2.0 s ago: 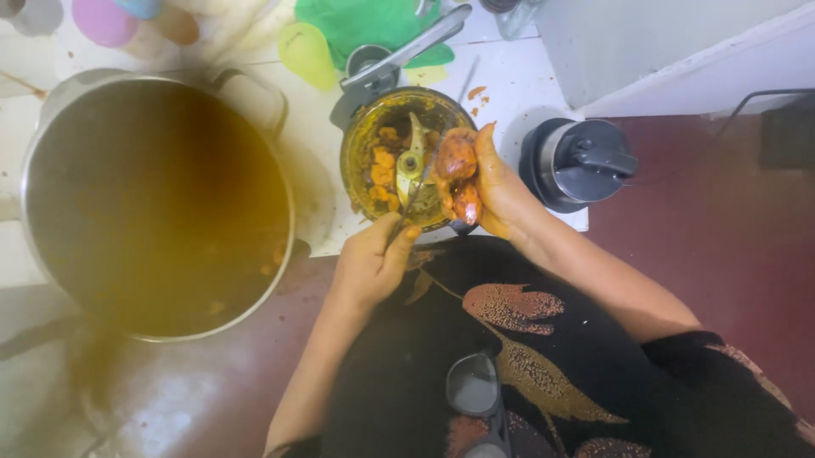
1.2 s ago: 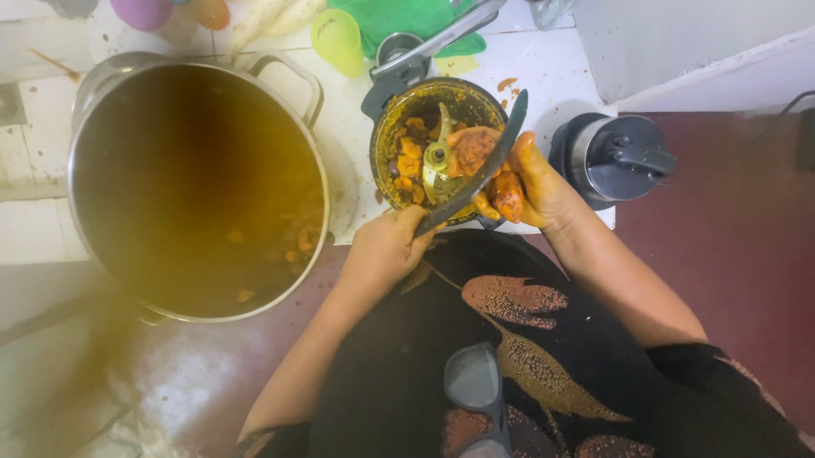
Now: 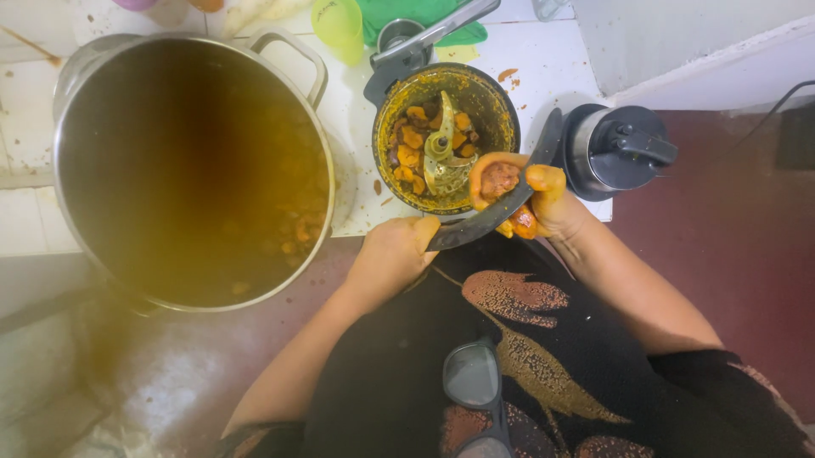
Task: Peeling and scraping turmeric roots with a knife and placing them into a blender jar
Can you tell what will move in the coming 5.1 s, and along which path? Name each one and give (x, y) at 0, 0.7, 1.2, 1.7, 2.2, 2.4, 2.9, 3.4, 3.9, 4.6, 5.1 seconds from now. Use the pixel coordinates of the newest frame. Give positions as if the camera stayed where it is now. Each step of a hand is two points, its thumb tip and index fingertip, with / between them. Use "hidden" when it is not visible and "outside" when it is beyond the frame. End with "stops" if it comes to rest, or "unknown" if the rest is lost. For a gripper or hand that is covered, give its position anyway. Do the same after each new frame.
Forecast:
dark long-bladed knife: (512, 201) (520, 211) (461, 186) (457, 162) (443, 167) (470, 170) (473, 168) (488, 188) (496, 196) (425, 152) (452, 160)
handful of turmeric roots: (507, 191) (515, 203) (482, 185) (474, 189) (468, 176) (478, 177) (474, 180) (478, 183) (483, 200) (462, 176) (456, 170)
left hand: (443, 244)/(426, 241) (449, 249)/(431, 249) (438, 216)/(428, 213) (424, 205)/(414, 195) (420, 210)/(413, 204) (430, 217)/(421, 213) (434, 215)/(427, 212) (439, 230)/(428, 217) (440, 234)/(422, 229) (408, 197)/(398, 199) (427, 207)/(419, 202)
right hand: (535, 175)/(474, 189) (543, 193)/(485, 209) (509, 145)/(465, 190) (475, 147)/(462, 178) (492, 155)/(447, 136) (516, 153)/(459, 147) (498, 145)/(455, 139) (486, 160)/(461, 163) (490, 192)/(460, 202) (441, 134)/(436, 155) (475, 111)/(434, 142)

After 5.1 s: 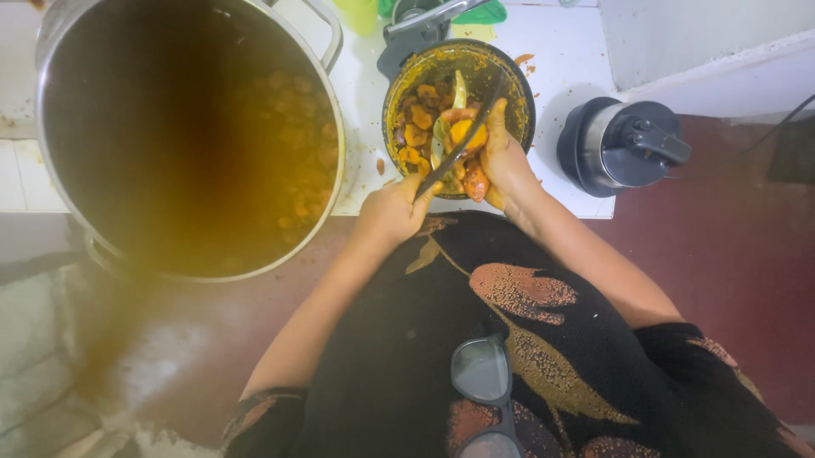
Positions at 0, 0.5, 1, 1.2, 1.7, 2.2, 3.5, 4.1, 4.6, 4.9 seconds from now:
dark long-bladed knife: (463, 141) (477, 140) (454, 139) (473, 138) (485, 159) (486, 163) (474, 145) (488, 163) (492, 171) (496, 177)
handful of turmeric roots: (470, 151) (475, 147) (460, 149) (469, 149) (471, 162) (469, 167) (469, 165) (484, 165) (485, 164) (487, 173)
left hand: (434, 189)/(425, 184) (439, 195)/(426, 185) (434, 182)/(424, 178) (433, 196)/(422, 183) (432, 206)/(420, 193) (435, 209)/(418, 202) (431, 203)/(420, 190) (432, 208)/(420, 202) (435, 204)/(418, 205) (440, 206)/(421, 208)
right hand: (496, 89)/(448, 120) (529, 106)/(460, 108) (479, 112)/(448, 111) (526, 99)/(444, 103) (479, 128)/(447, 133) (477, 133)/(441, 136) (490, 113)/(460, 167) (490, 169)/(458, 124) (488, 158)/(464, 133) (494, 166)/(463, 151)

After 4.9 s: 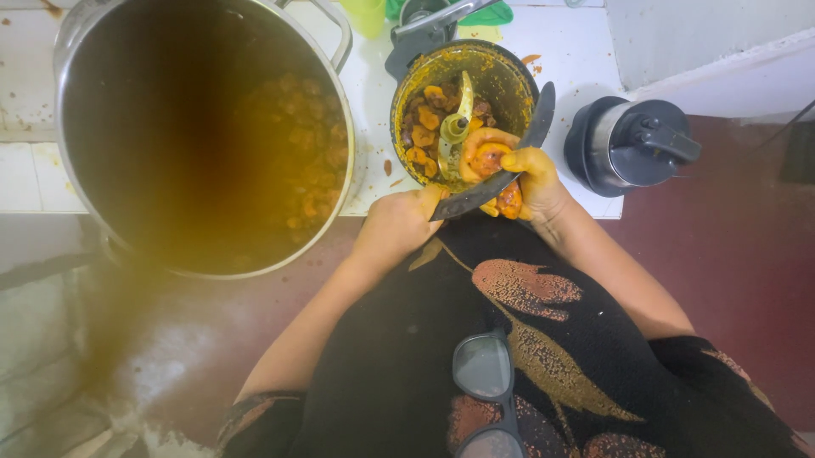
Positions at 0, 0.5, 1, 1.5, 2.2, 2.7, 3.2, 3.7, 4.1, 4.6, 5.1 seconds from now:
dark long-bladed knife: (506, 176) (500, 174) (435, 141) (468, 158) (482, 172) (460, 171) (443, 146) (459, 143) (476, 150) (477, 158) (466, 154)
handful of turmeric roots: (497, 170) (496, 179) (472, 149) (478, 166) (486, 181) (490, 178) (478, 158) (482, 174) (486, 173) (479, 176) (486, 183)
left hand: (449, 205)/(430, 208) (438, 208)/(426, 200) (417, 185)/(406, 184) (430, 205)/(422, 190) (437, 206)/(426, 203) (423, 202)/(411, 193) (425, 186)/(420, 185) (426, 192)/(420, 184) (429, 201)/(420, 188) (428, 198)/(415, 191) (427, 193)/(412, 184)
right hand: (504, 163)/(473, 149) (498, 149)/(462, 170) (463, 111)/(460, 115) (512, 113)/(451, 137) (489, 154)/(459, 178) (476, 130)/(480, 170) (482, 101)/(453, 117) (467, 147)/(452, 130) (495, 116)/(444, 136) (474, 131)/(445, 138) (475, 122)/(470, 147)

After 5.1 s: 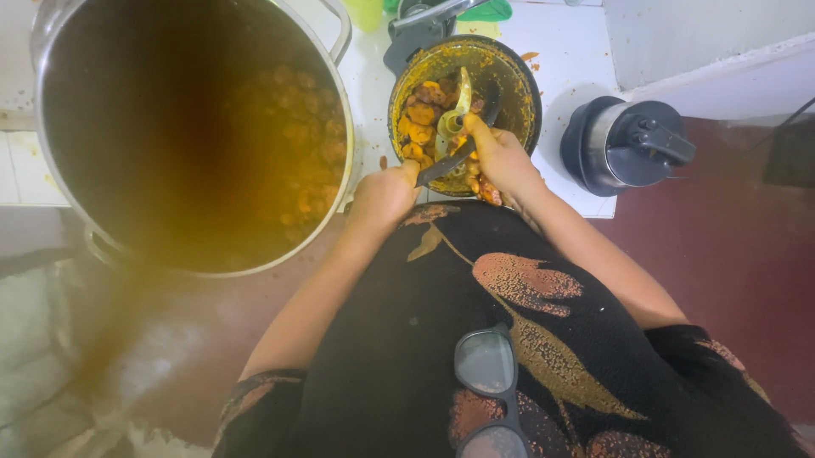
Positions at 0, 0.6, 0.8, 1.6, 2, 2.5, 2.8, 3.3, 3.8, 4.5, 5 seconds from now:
dark long-bladed knife: (463, 151) (465, 152) (479, 149) (461, 144) (448, 131) (438, 123) (481, 116) (484, 111) (475, 85) (487, 102) (490, 116)
handful of turmeric roots: (484, 182) (479, 164) (479, 170) (488, 175) (494, 150) (499, 122) (500, 128) (486, 98) (465, 96) (492, 123) (493, 120)
left hand: (424, 191)/(409, 181) (434, 193)/(426, 177) (433, 192)/(426, 179) (427, 187)/(414, 176) (431, 168)/(418, 166) (424, 166)/(415, 172) (443, 165)/(435, 158) (457, 160)/(449, 161) (447, 166)/(426, 179) (448, 171)/(435, 154) (458, 177)/(446, 165)
right hand: (475, 120)/(468, 145) (500, 105)/(447, 130) (498, 111)/(437, 140) (514, 90)/(425, 126) (456, 126)/(458, 130) (504, 105)/(498, 102) (530, 107)/(500, 106) (551, 67)/(458, 70) (544, 51)/(440, 70) (547, 72)/(485, 98) (588, 70)/(491, 94)

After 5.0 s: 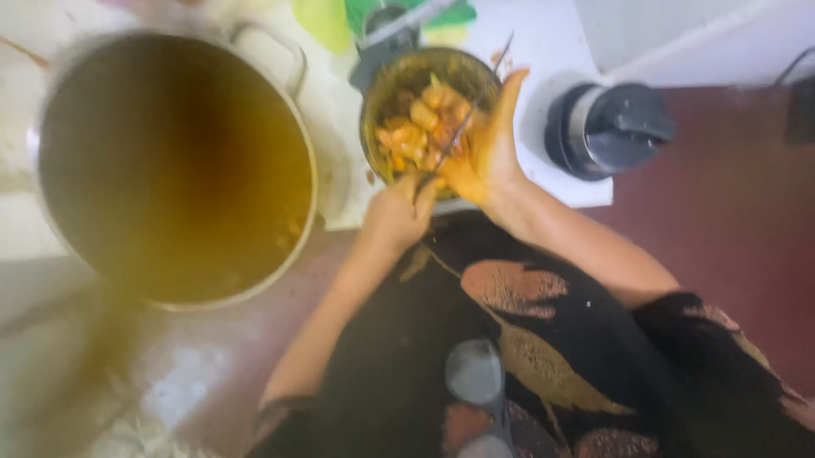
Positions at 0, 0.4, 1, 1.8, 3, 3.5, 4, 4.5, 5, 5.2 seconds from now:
dark long-bladed knife: (461, 125) (451, 116) (453, 108) (457, 137) (455, 76) (449, 100) (453, 135) (454, 128) (458, 127) (468, 119)
handful of turmeric roots: (446, 134) (454, 130) (452, 131) (454, 135) (473, 119) (451, 138) (454, 145) (454, 131) (448, 129) (460, 134)
left hand: (436, 188)/(425, 176) (433, 178)/(426, 171) (429, 184)/(420, 210) (449, 177)/(437, 172) (431, 162)/(425, 197) (428, 159)/(428, 167) (438, 174)/(421, 182) (439, 172)/(432, 171) (439, 172)/(427, 175) (438, 168)/(421, 165)
right hand: (528, 75)/(440, 109) (519, 83)/(453, 105) (542, 86)/(440, 89) (472, 84)/(445, 117) (496, 88)/(458, 93) (470, 105)/(440, 102) (505, 97)/(439, 128) (495, 93)/(434, 106) (515, 79)/(423, 105) (514, 88)/(449, 122)

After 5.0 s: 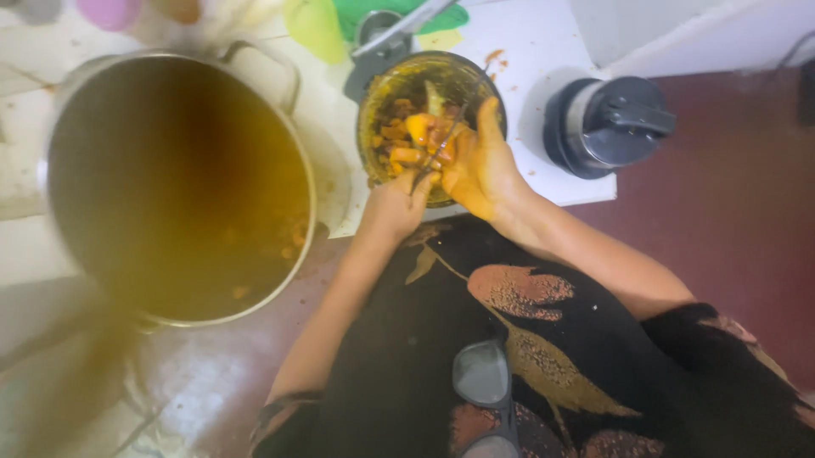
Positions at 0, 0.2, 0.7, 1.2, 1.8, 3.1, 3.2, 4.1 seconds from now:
dark long-bladed knife: (450, 131) (459, 122) (456, 138) (455, 114) hidden outside outside (341, 128)
left hand: (432, 176)/(421, 179) (431, 172)/(416, 169) (445, 174)/(434, 176) (429, 177)/(414, 174) (338, 236)/(352, 209) outside/(62, 434) outside/(51, 438) (334, 252)/(345, 261)
right hand: (499, 84)/(410, 113) (500, 92)/(437, 129) (515, 85)/(445, 120) (444, 131)/(448, 135) (445, 147)/(431, 143) (297, 211)/(275, 235) (293, 221)/(289, 229) (451, 92)/(395, 112)

